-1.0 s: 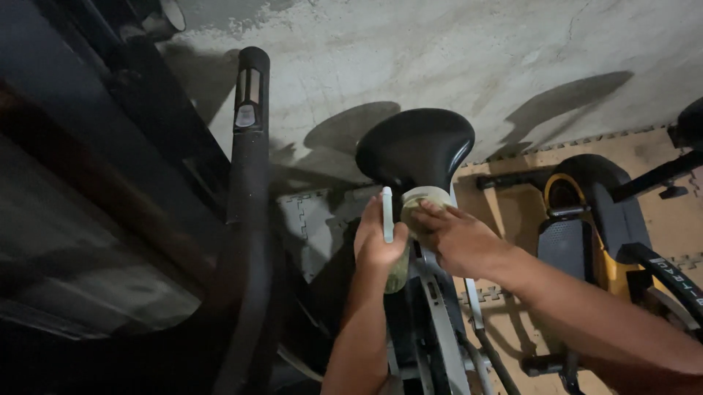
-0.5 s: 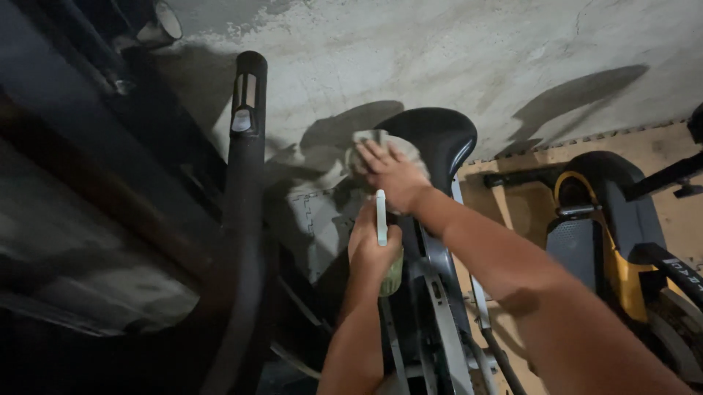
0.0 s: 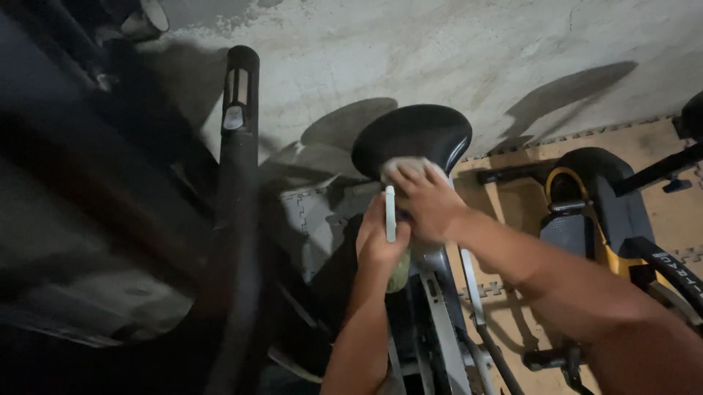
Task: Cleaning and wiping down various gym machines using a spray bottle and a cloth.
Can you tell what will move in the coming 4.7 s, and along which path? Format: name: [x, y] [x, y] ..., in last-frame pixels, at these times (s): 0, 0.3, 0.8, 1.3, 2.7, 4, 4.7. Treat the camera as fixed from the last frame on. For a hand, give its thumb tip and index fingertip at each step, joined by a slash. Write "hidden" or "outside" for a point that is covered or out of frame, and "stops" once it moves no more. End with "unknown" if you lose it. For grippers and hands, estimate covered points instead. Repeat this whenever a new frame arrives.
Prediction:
green spray bottle with pale blue trigger: [397, 255] [393, 260] [397, 260] hidden [434, 339] [445, 357] [446, 357]
yellow-green cleaning cloth: [411, 176] [389, 125] [443, 184] [511, 287] [441, 264] [469, 315] [476, 326]
right hand: [407, 223]/[393, 198] [384, 134]/[389, 112] [443, 220]/[442, 183] [520, 276]/[506, 271] [440, 293]/[432, 267] [467, 356]/[459, 324] [475, 365]/[466, 339]

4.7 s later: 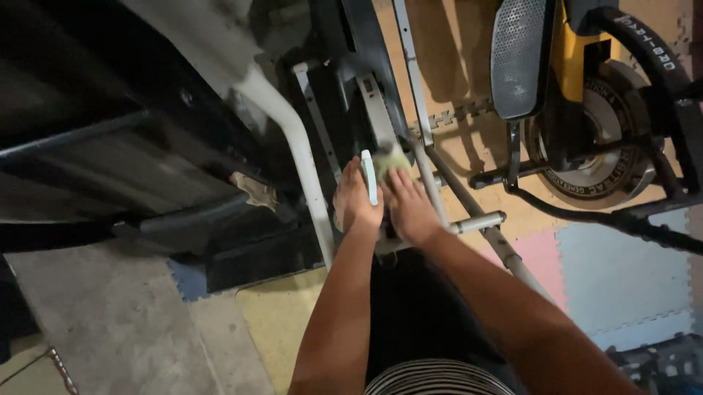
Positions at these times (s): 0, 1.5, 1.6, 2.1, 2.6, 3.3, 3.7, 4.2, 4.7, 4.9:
green spray bottle with pale blue trigger: [357, 197] [375, 200] [382, 206] [428, 224] [658, 178] outside outside outside outside outside
yellow-green cleaning cloth: [392, 167] [408, 199] [413, 203] [423, 232] outside outside hidden outside hidden hidden
left hand: [377, 187]/[355, 158] [398, 186]/[379, 153] [406, 197]/[392, 161] [444, 214]/[446, 181] outside unknown
right hand: [390, 204]/[382, 180] [399, 222]/[394, 199] [412, 230]/[400, 208] [427, 252]/[421, 235] unknown

